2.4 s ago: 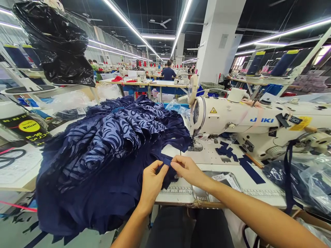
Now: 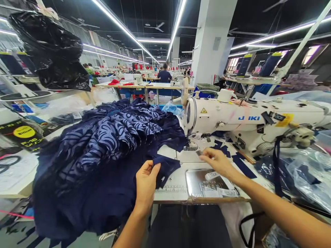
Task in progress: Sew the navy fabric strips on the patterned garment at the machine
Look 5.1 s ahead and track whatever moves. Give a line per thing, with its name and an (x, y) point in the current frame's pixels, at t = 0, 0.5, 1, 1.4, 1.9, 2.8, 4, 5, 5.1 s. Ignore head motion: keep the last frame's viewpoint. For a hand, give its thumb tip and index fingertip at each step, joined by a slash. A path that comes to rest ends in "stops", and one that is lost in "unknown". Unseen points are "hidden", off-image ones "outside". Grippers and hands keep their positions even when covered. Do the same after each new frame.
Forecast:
navy patterned garment: (129, 162) (130, 163) (129, 162) (129, 161) (131, 160) (128, 161) (129, 160) (134, 155) (134, 156)
small navy fabric strip: (200, 154) (165, 158) (163, 158) (166, 158) (170, 159) hidden hidden hidden hidden
right hand: (201, 156)/(206, 162) (169, 159)/(170, 164) (169, 159)/(167, 166) (187, 155)/(187, 162) (174, 159)/(176, 164) (203, 153)/(202, 160) (158, 222)/(169, 220) (177, 164)/(174, 169) (175, 167)/(175, 176)

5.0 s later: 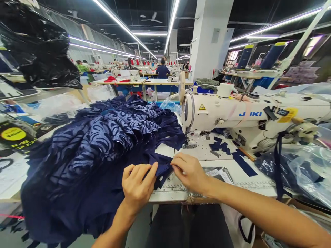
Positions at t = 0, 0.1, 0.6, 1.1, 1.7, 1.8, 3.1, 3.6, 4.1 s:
navy patterned garment: (127, 157) (126, 158) (124, 162) (123, 162) (123, 162) (123, 162) (135, 144) (155, 135) (161, 133)
left hand: (152, 169)/(159, 165) (153, 170)/(159, 165) (153, 182)/(157, 177) (158, 173)/(160, 179) (159, 174)/(162, 174) (159, 174)/(162, 177) (158, 160)/(161, 164) (183, 140)/(182, 150) (190, 149)/(184, 154)
right hand: (173, 165)/(171, 170) (171, 168)/(172, 178) (168, 171)/(171, 175) (165, 174)/(165, 181) (164, 173)/(165, 179) (164, 174)/(164, 180) (173, 162)/(172, 165) unknown

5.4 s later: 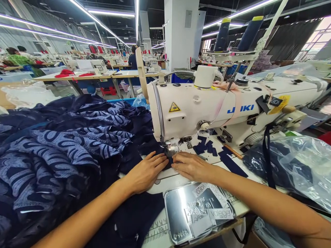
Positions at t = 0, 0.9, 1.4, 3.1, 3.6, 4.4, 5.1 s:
navy patterned garment: (122, 155) (119, 148) (121, 148) (110, 140) (111, 143) (110, 142) (97, 147)
navy patterned garment: (122, 217) (122, 217) (122, 217) (122, 217) (122, 217) (122, 217) (84, 230)
left hand: (156, 171)/(168, 163) (155, 158)/(165, 153) (153, 157)/(164, 152) (145, 148)/(148, 149) (143, 156)/(155, 154) (146, 148)/(153, 142) (123, 193)/(128, 186)
right hand: (176, 170)/(172, 169) (174, 162)/(169, 160) (173, 163)/(168, 159) (177, 156)/(172, 153) (177, 156)/(173, 153) (177, 157)/(172, 154) (162, 172)/(153, 173)

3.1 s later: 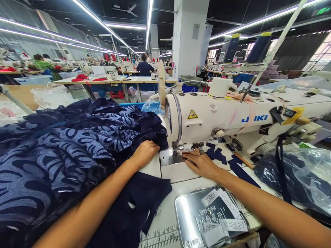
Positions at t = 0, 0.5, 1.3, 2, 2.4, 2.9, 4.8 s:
navy patterned garment: (122, 141) (124, 144) (122, 143) (113, 147) (120, 143) (134, 132) hidden
navy patterned garment: (127, 200) (127, 200) (127, 200) (103, 221) (101, 223) (132, 179) (150, 161)
left hand: (155, 151)/(158, 152) (154, 158)/(165, 157) (157, 150)/(163, 145) (134, 194)/(139, 187) (161, 203)/(154, 211) (169, 177)/(170, 177) (182, 161)/(183, 167)
right hand: (186, 160)/(182, 157) (187, 160)/(182, 158) (187, 161)/(181, 159) (173, 175)/(164, 175) (138, 144)/(137, 148) (146, 139)/(147, 141) unknown

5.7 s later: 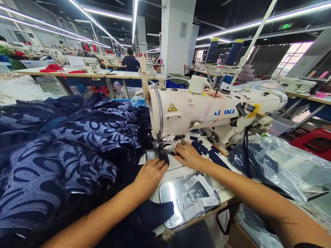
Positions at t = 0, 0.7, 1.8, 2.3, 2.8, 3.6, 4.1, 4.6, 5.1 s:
navy patterned garment: (122, 174) (124, 176) (123, 169) (125, 165) (126, 164) (122, 159) (122, 160) (121, 159) (121, 154)
small navy fabric strip: (173, 152) (165, 154) (165, 158) (166, 156) (166, 155) (161, 151) stops
left hand: (159, 170)/(167, 168) (159, 173)/(165, 171) (159, 168)/(164, 166) (159, 163)/(165, 161) (160, 161)/(164, 161) (150, 161)/(158, 162) (157, 159)/(163, 156) (153, 163)/(163, 156) (153, 161)/(162, 156)
right hand: (174, 155)/(175, 154) (165, 153)/(167, 156) (170, 157)/(164, 155) (172, 153)/(163, 152) (172, 152)/(164, 150) (169, 153)/(165, 152) (168, 155)/(164, 157) (169, 157)/(163, 157) (169, 158)/(164, 157)

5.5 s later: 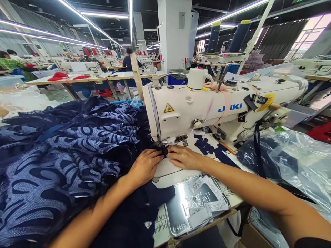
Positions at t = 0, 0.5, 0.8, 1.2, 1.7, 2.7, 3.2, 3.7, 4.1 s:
navy patterned garment: (122, 158) (122, 153) (121, 151) (119, 152) (120, 152) (122, 152) (122, 155) (122, 154) (123, 152)
left hand: (154, 162)/(165, 157) (153, 156)/(163, 151) (160, 155)/(158, 154) (155, 155)/(160, 147) (156, 154)/(159, 147) (157, 152)/(160, 148) (156, 156)/(159, 153) stops
right hand: (171, 160)/(166, 158) (170, 155)/(166, 152) (167, 143)/(165, 145) (170, 149)/(169, 148) (169, 149)/(168, 150) (170, 147)/(166, 146) (169, 147)/(164, 146) (170, 147)/(167, 145) (172, 144)/(172, 148)

